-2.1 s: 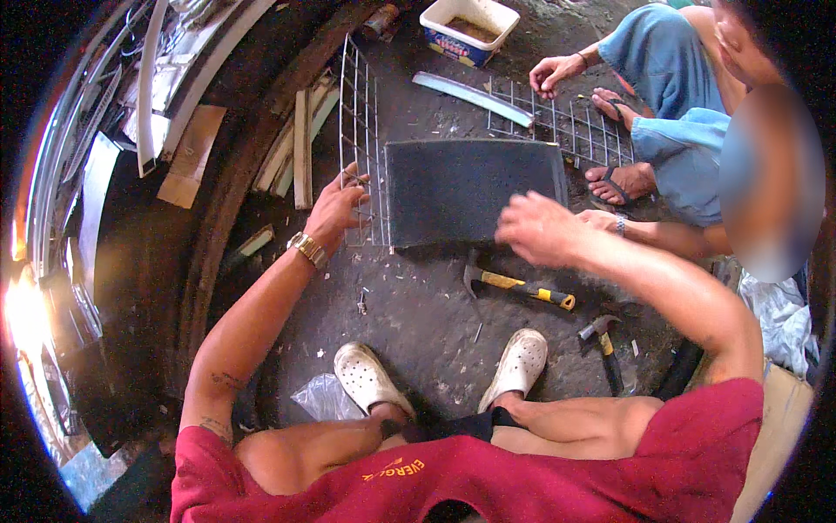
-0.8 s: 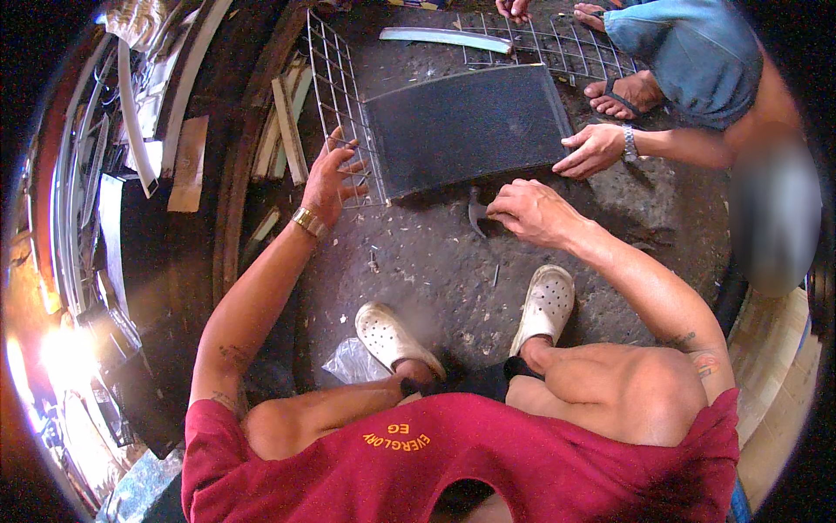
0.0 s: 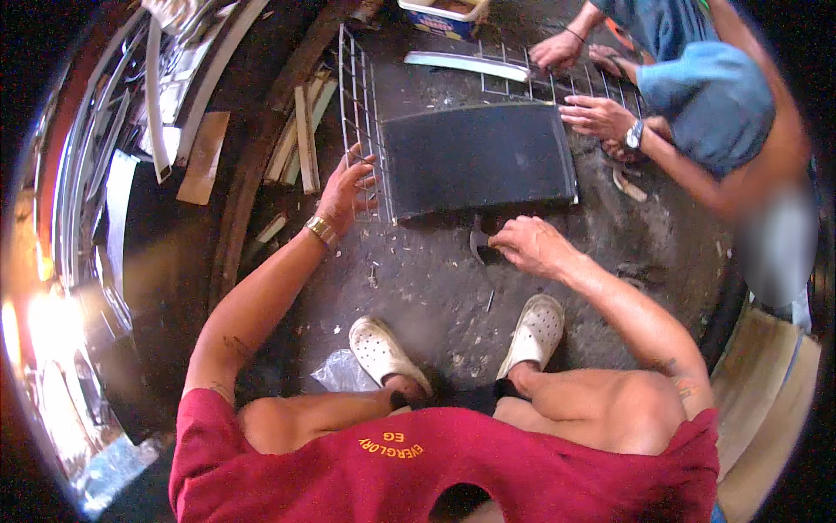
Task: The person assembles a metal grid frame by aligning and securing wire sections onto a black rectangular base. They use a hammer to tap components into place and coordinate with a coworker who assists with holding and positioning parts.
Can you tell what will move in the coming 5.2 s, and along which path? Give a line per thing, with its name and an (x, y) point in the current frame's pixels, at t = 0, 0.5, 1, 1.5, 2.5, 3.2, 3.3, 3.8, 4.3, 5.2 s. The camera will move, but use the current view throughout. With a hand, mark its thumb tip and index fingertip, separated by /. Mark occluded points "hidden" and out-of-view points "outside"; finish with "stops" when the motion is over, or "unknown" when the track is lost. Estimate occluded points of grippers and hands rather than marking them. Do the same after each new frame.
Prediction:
large wire grid panel: (362, 124) (367, 115) (361, 101) (378, 115) (400, 126) (396, 123) (393, 122) (388, 125) (392, 129) (391, 120)
left hand: (365, 162)/(356, 145) (387, 156)/(375, 142) (395, 151)/(391, 144) (422, 152)/(402, 145) (425, 223)/(409, 191) (406, 224)/(394, 191) (405, 224)/(394, 192) (402, 220)/(393, 192) (405, 221)/(395, 192) (412, 218)/(392, 190)
right hand: (505, 248)/(498, 241) (519, 250)/(513, 242) (412, 135)/(416, 128) (389, 120)/(401, 115) (389, 116)/(400, 108) (523, 255)/(521, 235) (525, 251)/(523, 230) (522, 294)/(518, 275) (525, 293)/(521, 275) (525, 298)/(522, 280)

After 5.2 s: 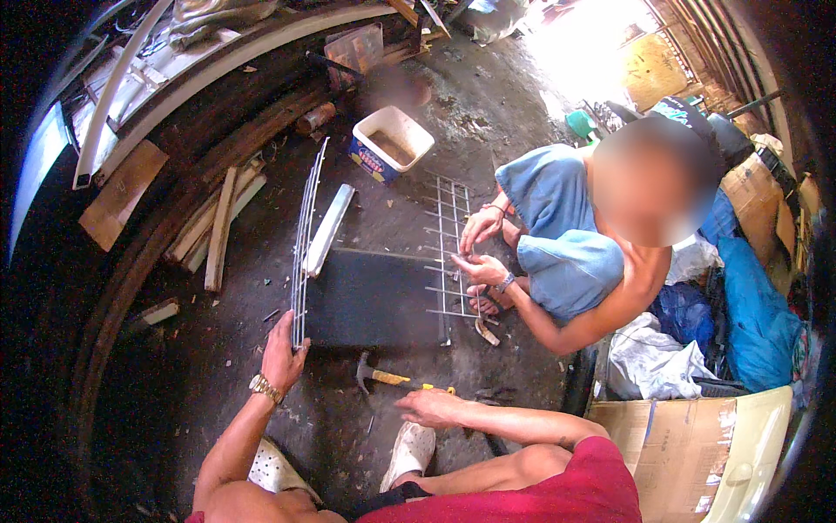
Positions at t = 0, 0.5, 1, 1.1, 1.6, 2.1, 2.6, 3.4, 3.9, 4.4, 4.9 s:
large wire grid panel: (307, 242) (312, 244) (314, 241) (315, 240) (309, 259) (303, 236) (291, 242) (280, 240) (286, 248) stops
white plastic strip: (328, 229) (328, 229) (331, 223) (333, 222) (317, 123) (212, 200) stops
left hand: (304, 341)/(289, 311) (310, 339)/(291, 300) (307, 341)/(294, 306) (307, 343)/(295, 307) (305, 343)/(295, 312) (281, 343)/(278, 309) (306, 264)/(266, 243) (293, 265)/(276, 257) (303, 268)/(293, 260) (305, 269)/(300, 264) (306, 279)/(298, 260)
right hand: (404, 420)/(398, 405) (411, 417)/(405, 403) (317, 246)/(334, 239) (320, 241)/(329, 239) (290, 177)/(299, 170) (324, 360)/(305, 341) (358, 380)/(353, 369) (355, 398)/(350, 390) (353, 408)/(348, 400) stops

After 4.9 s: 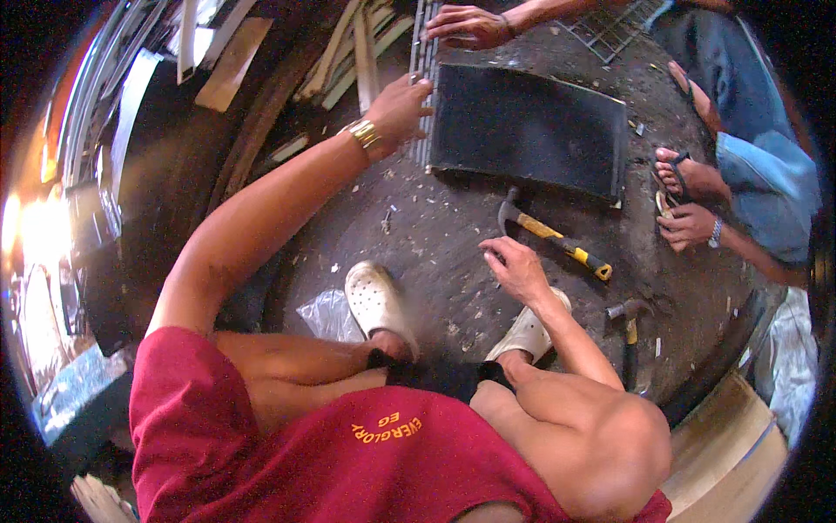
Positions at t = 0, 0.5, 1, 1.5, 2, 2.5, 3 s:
left hand: (437, 93)/(433, 78) (421, 84)/(414, 78) (419, 83)/(407, 76) (392, 64)/(405, 81) (391, 121)/(404, 142) (369, 173)/(360, 163) (395, 259)/(402, 247)
right hand: (487, 257)/(484, 246) (510, 207)/(507, 196) (509, 229)/(507, 218) (511, 229)/(509, 219) (511, 234)/(509, 223) (578, 259)/(575, 248) (579, 257)/(579, 247)

